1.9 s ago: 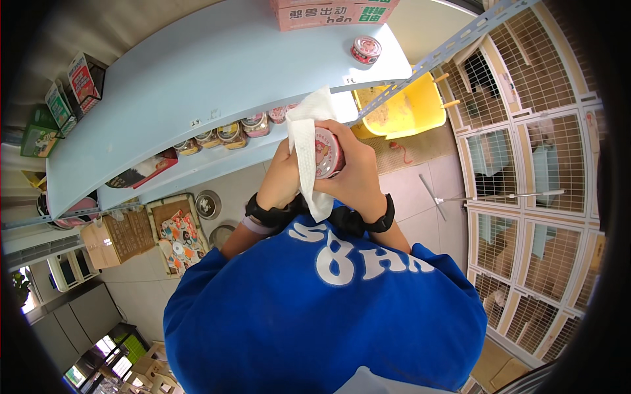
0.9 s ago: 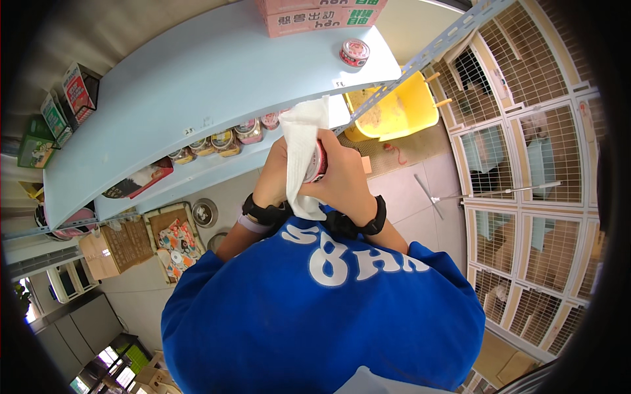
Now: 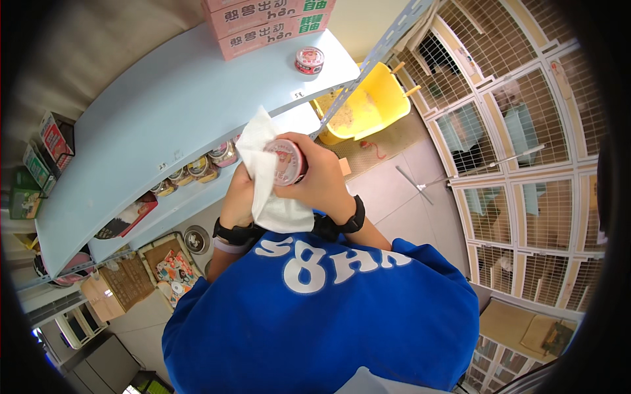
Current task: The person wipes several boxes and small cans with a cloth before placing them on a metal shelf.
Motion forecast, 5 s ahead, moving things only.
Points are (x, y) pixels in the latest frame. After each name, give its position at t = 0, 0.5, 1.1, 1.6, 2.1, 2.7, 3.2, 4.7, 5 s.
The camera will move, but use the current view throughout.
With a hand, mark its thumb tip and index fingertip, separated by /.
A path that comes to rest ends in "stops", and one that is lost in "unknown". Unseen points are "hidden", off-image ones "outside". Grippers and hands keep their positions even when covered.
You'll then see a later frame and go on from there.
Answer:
white cloth: (264, 177) (265, 190) (281, 182) (278, 171) (262, 147) (211, 143) (209, 151) (207, 241) (209, 205)
small red can: (285, 163) (279, 181) (297, 178) (289, 175) (296, 103) (307, 53) (304, 48) hidden hidden
small red can: hidden (254, 134) (254, 134) (254, 134) hidden hidden hidden (266, 133) (280, 147)
left hand: (271, 164)/(273, 149) (268, 169)/(278, 155) (289, 166)/(293, 160) (289, 159)/(292, 149) (239, 140)/(250, 128) (179, 156)/(190, 133) (190, 164)/(192, 143) (195, 255)/(190, 238) (217, 210)/(193, 203)
right hand: (273, 187)/(282, 140) (270, 198)/(272, 157) (282, 192)/(293, 153) (283, 186)/(289, 147) (297, 112)/(310, 80) (302, 59)/(318, 40) (306, 60)/(321, 29) (261, 134)/(262, 123) (278, 159)/(275, 139)

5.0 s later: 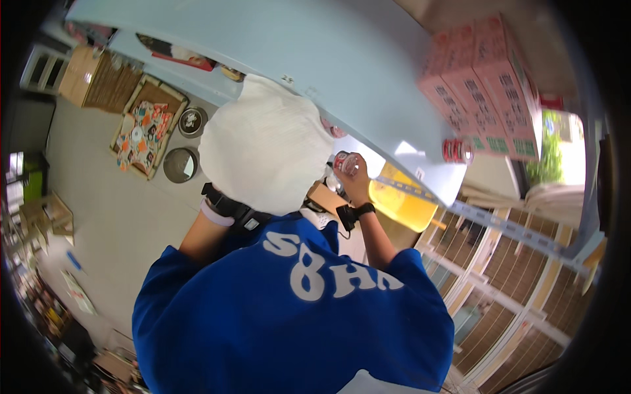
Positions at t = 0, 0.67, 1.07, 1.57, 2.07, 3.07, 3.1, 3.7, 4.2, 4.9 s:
white cloth: (266, 146) (387, 175) (380, 185) (373, 191) (402, 236) (364, 212) (363, 213) (362, 217) (364, 213) (358, 216)
small red can: (346, 164) (400, 187) (391, 208) (400, 202) (396, 203) (387, 203) (384, 202) (381, 208) (387, 214) (377, 228)
left hand: (265, 156)/(257, 127) (400, 211)/(406, 182) (393, 188)/(395, 174) (382, 200)/(389, 177) (393, 241)/(413, 209) (373, 210)/(381, 193) (372, 215)/(380, 194) (362, 225)/(382, 190) (373, 206)/(386, 182) (375, 219)/(388, 193)
right hand: (336, 169)/(352, 155) (383, 195)/(426, 185) (369, 203)/(416, 194) (381, 205)/(430, 201) (386, 212)/(420, 201) (366, 215)/(407, 202) (367, 214)/(406, 201) (369, 213)/(405, 205) (366, 216)/(405, 210) (368, 220)/(395, 211)

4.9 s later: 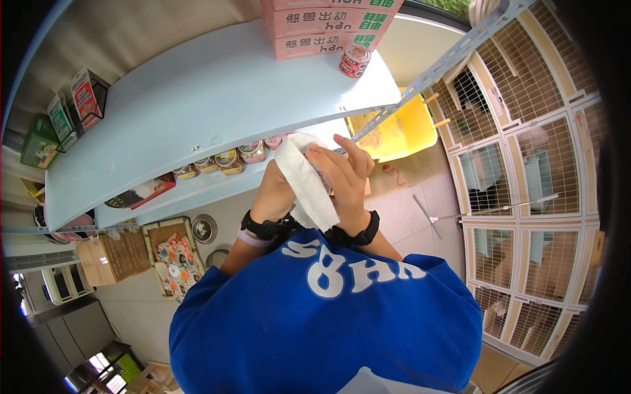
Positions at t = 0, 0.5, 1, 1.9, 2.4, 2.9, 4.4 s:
small red can: (323, 177) (320, 178) (317, 179) (315, 189) (326, 183) (315, 182) (321, 167)
left hand: (317, 173)/(314, 147) (317, 176)/(316, 159) (307, 178)/(306, 153) (302, 180)/(307, 156) (309, 176)/(310, 160) (303, 168)/(310, 153) (313, 170)/(313, 145)
right hand: (309, 179)/(314, 154) (311, 180)/(317, 156) (305, 186)/(311, 161) (303, 193)/(306, 167) (316, 182)/(319, 158) (303, 185)/(307, 159) (307, 176)/(320, 146)

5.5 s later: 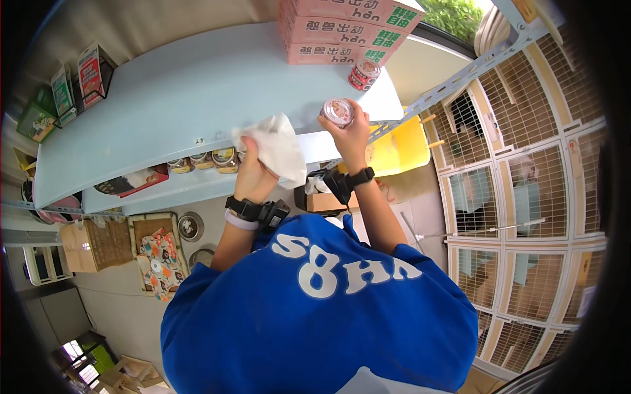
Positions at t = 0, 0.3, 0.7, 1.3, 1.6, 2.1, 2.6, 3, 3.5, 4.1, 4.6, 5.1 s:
white cloth: (277, 150) (240, 159) (225, 179) (214, 275) (207, 276) (195, 209) (281, 168) (311, 149) (322, 165) (322, 179) (308, 173) (310, 180)
small red can: (338, 113) (331, 93) (333, 88) stops
small red can: (286, 143) (286, 143) (286, 143) (286, 143) (291, 149) (265, 209) (282, 150) (295, 143) (314, 135) (324, 147) (317, 150) (311, 153)
left hand: (247, 137)/(270, 127) (217, 154)/(242, 134) (196, 184)/(213, 163) (194, 288)/(194, 269) (192, 288)/(192, 271) (186, 218)/(184, 195) (290, 174)/(279, 140) (301, 130)/(302, 115) (328, 148)/(323, 126) (328, 168)/(322, 141) (298, 157)/(300, 142) (319, 171)/(306, 139)
right hand: (318, 123)/(342, 103) (315, 101)/(340, 86) (300, 147)/(302, 141) (293, 157)/(288, 135) (291, 160)/(292, 141) (288, 220)/(266, 201) (284, 168)/(282, 127) (302, 161)/(312, 125) (313, 156)/(322, 124) (321, 160)/(337, 125) (308, 178)/(309, 147) (309, 168)/(323, 135)

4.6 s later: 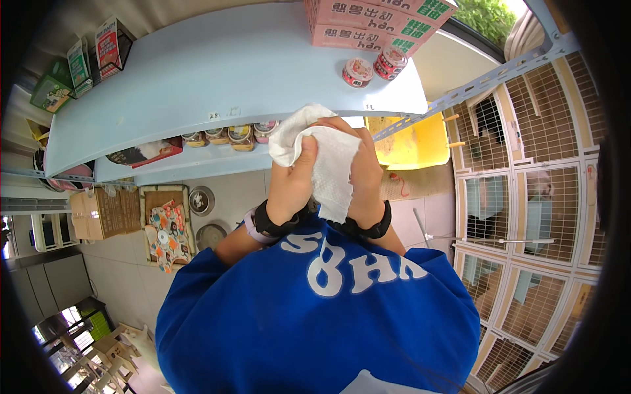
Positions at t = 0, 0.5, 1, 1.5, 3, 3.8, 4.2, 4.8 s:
white cloth: (320, 158) (322, 166) (324, 159) (326, 174) (264, 145) (214, 175) (203, 229) (203, 214)
small red can: (332, 135) (325, 137) (321, 140) (318, 143) (351, 124) (345, 90) stops
left hand: (312, 140)/(316, 125) (332, 156)/(322, 122) (318, 148)/(316, 127) (324, 156)/(327, 133) (249, 114)/(271, 122) (189, 177)/(197, 159) (185, 242)/(192, 218) (190, 234)/(193, 217)
right hand: (320, 163)/(323, 130) (322, 152)/(340, 119) (318, 162)/(334, 128) (311, 165)/(325, 133) (336, 138)/(359, 109) (314, 143)/(318, 134) (289, 142)/(293, 119) (292, 134)/(301, 122)

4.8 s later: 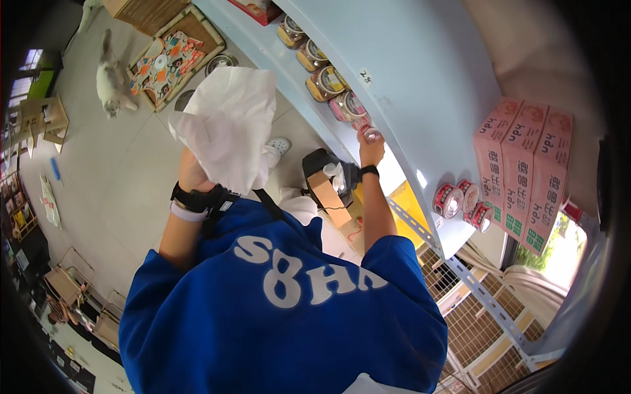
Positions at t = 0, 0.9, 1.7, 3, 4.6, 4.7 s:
white cloth: (229, 126) (385, 221) (382, 238) (387, 224) (359, 221) (361, 224)
small red can: (371, 135) (453, 285) (439, 298) hidden (432, 290) (433, 291)
left hand: (196, 133)/(215, 115) (389, 232)/(417, 191) (394, 246)/(419, 207) (392, 207)/(406, 194) (389, 195)/(407, 198) (388, 201)/(407, 203)
right hand: (358, 130)/(373, 130) (401, 221)/(442, 217) (403, 224)/(438, 224) (390, 229)/(424, 224) (383, 220)/(429, 221) (384, 221)/(430, 223)

